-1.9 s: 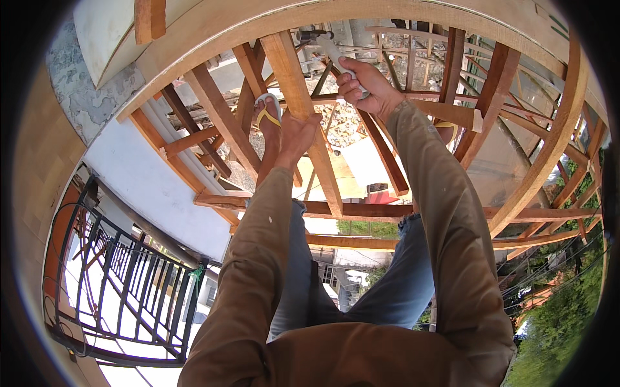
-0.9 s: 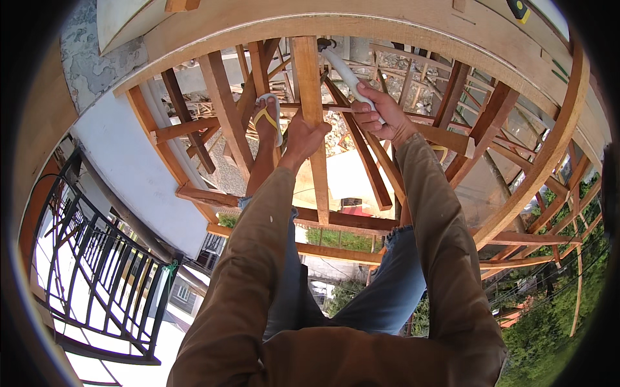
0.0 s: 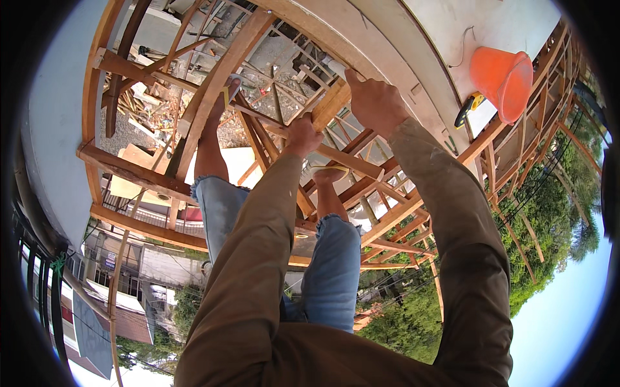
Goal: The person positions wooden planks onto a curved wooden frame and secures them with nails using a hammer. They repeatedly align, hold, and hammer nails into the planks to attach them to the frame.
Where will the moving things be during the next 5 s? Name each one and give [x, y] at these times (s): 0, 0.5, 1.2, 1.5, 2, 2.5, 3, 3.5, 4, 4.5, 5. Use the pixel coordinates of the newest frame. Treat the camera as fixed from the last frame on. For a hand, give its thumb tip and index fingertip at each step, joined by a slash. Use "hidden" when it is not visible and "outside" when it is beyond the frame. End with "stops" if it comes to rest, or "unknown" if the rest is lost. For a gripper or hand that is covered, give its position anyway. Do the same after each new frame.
hammer with white handle: [356, 77] [282, 63] [298, 71] [309, 68] [328, 73] [361, 144] [284, 228] [268, 246] [273, 230] [281, 226] [282, 243]
straight light-brown wooden beam: [312, 123] [308, 129] [305, 132] [305, 133] [303, 138] [297, 133] [300, 131] [299, 137] stops
left hand: [318, 134]/[310, 119] [316, 135]/[310, 120] [324, 132]/[312, 116] [321, 133]/[309, 117] [318, 133]/[305, 119] [323, 129]/[306, 118] [319, 123]/[307, 120] stops
right hand: [351, 98]/[343, 66] [312, 98]/[309, 73] [321, 111]/[322, 91] [324, 105]/[328, 81] [326, 104]/[322, 84] [354, 175]/[368, 152] [294, 248]/[293, 226] [287, 240]/[283, 234] [291, 216]/[292, 202] [305, 193]/[315, 174] [306, 192]/[321, 165]

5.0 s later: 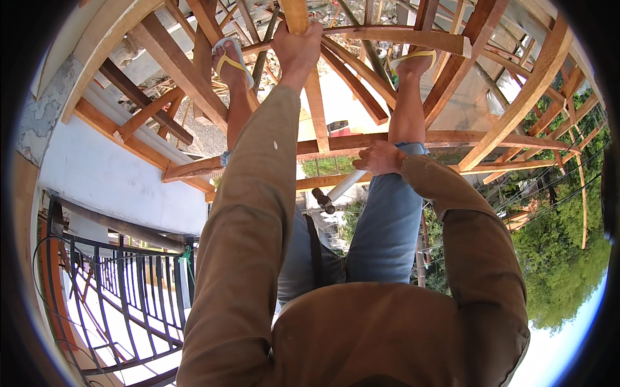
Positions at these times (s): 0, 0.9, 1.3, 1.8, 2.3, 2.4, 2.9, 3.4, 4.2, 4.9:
hammer with white handle: [346, 184] [385, 25] outside outside outside outside outside outside outside outside
straight light-brown wooden beam: [305, 54] [304, 42] [293, 43] [292, 44] [296, 49] [297, 51] [303, 46] [312, 43] [311, 50] [311, 50]
left hand: [315, 23]/[306, 26] [327, 31]/[301, 26] [311, 40]/[303, 33] [312, 42]/[304, 37] [310, 36]/[303, 32] [310, 34]/[301, 28] [321, 30]/[304, 23] [324, 25]/[305, 25] [303, 60]/[273, 48] [285, 199]/[268, 182]
right hand: [364, 107]/[366, 66] [381, 52]/[384, 52] [349, 3]/outside [358, 14]/outside [341, 21]/outside [337, 24]/outside [361, 29]/[368, 2] [364, 47]/[379, 6] [420, 30]/outside outside

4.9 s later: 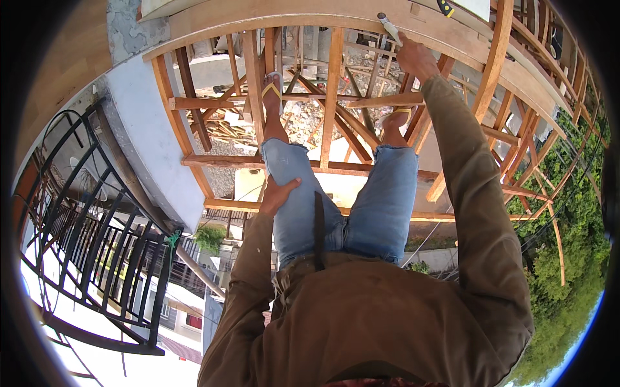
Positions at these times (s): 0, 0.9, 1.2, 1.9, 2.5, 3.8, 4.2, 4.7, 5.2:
hammer with white handle: [395, 34] [395, 31] [411, 28] [399, 17] [391, 15] stops
left hand: [295, 179]/[282, 172] [290, 182]/[271, 174] [290, 184]/[274, 175] [294, 188]/[273, 179] [297, 184]/[272, 176] [323, 5]/[318, 6] outside outside [325, 8]/[325, 9]
right hand: [402, 50]/[399, 34] [405, 42]/[403, 32] [414, 44]/[420, 41] [411, 25]/[411, 23] [390, 35]/[389, 15] [373, 41]/[383, 29] stops

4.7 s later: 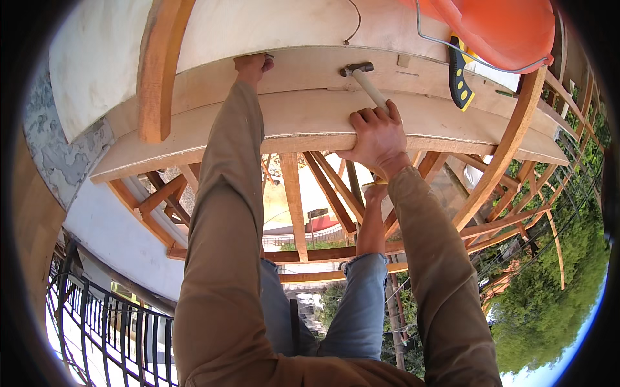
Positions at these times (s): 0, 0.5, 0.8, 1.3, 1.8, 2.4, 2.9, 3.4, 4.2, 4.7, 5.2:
hammer with white handle: [371, 89] [371, 89] [371, 89] [371, 84] [380, 83] [396, 188] [391, 171] [392, 167] [396, 178] [401, 170] [337, 118]
steel nail: [267, 55] [259, 102] [278, 107] [280, 104] [282, 102] [276, 101] [275, 102] [277, 101] [280, 101] [282, 101] [286, 104]
left hand: [266, 47]/[266, 49] [269, 104]/[269, 103] [281, 102]/[281, 105] [285, 99]/[282, 102] [286, 102]/[281, 103] [280, 103]/[273, 104] [278, 102]/[271, 102] [279, 101]/[274, 102] [277, 102]/[271, 101] [284, 101]/[276, 101] [290, 106]/[284, 106]
right hand: [339, 150]/[358, 125] [344, 149]/[359, 120] [344, 143]/[359, 117] [359, 95]/[374, 82] [391, 115]/[395, 110] [385, 215]/[384, 208] [384, 194]/[387, 192] [384, 192]/[386, 192] [384, 194]/[391, 192] [394, 195]/[396, 195] [349, 166]/[360, 126]

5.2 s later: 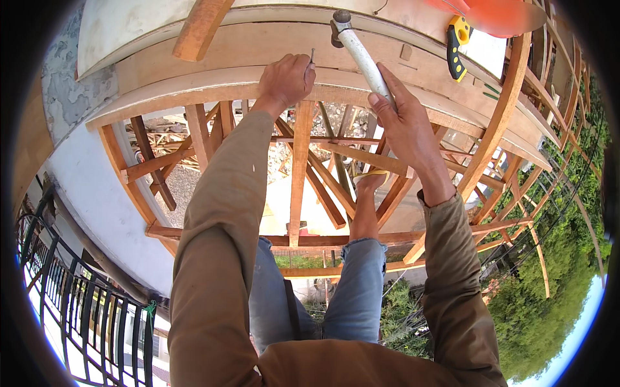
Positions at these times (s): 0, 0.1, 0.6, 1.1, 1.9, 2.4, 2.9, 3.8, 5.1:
hammer with white handle: [364, 60] [364, 51] [358, 44] [356, 40] [351, 46] [366, 47] [349, 59] [375, 108] [359, 40]
left hand: [311, 66]/[305, 66] [312, 66]/[306, 66] [311, 64]/[307, 66] [312, 65]/[306, 65] [312, 66]/[306, 68] [313, 70]/[307, 72] [311, 70]/[305, 73] [313, 132]/[293, 125] [286, 87]/[291, 101]
right hand: [374, 95]/[380, 73] [370, 85]/[376, 64] [365, 73]/[371, 52] [363, 71]/[369, 45] [375, 80]/[364, 44] [385, 83]/[380, 49] [377, 79]/[364, 46] [376, 142]/[387, 115] [377, 60]/[380, 41]

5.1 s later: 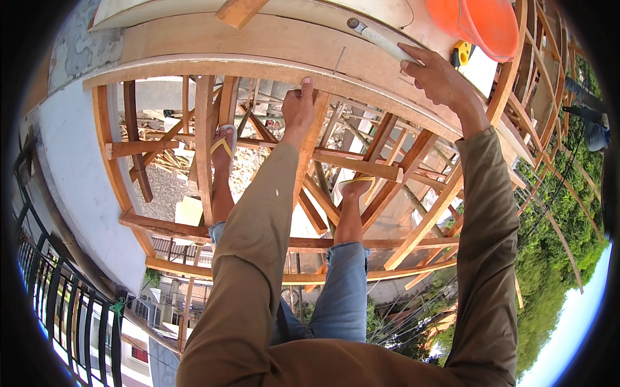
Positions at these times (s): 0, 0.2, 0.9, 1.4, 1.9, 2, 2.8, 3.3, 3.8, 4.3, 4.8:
hammer with white handle: [387, 45] [387, 61] [396, 43] [396, 44] [385, 50] [397, 46] [396, 45] [374, 65] [394, 49] [395, 42] [394, 29]
left hand: [303, 78]/[301, 94] [317, 75]/[301, 72] [342, 59]/[330, 67] [341, 61]/[329, 68] [339, 63]/[326, 71] [339, 62]/[326, 70] [305, 90]/[284, 84] [301, 69]/[292, 82] [318, 135]/[304, 124] stops
right hand: [403, 64]/[402, 50] [399, 84]/[401, 69] [405, 75]/[407, 54] [398, 74]/[399, 50] [400, 77]/[398, 54] [400, 77]/[400, 54] [405, 71]/[406, 49] [395, 78]/[395, 55] [404, 77]/[406, 54] [408, 48]/[399, 56] [409, 45]/[403, 52]

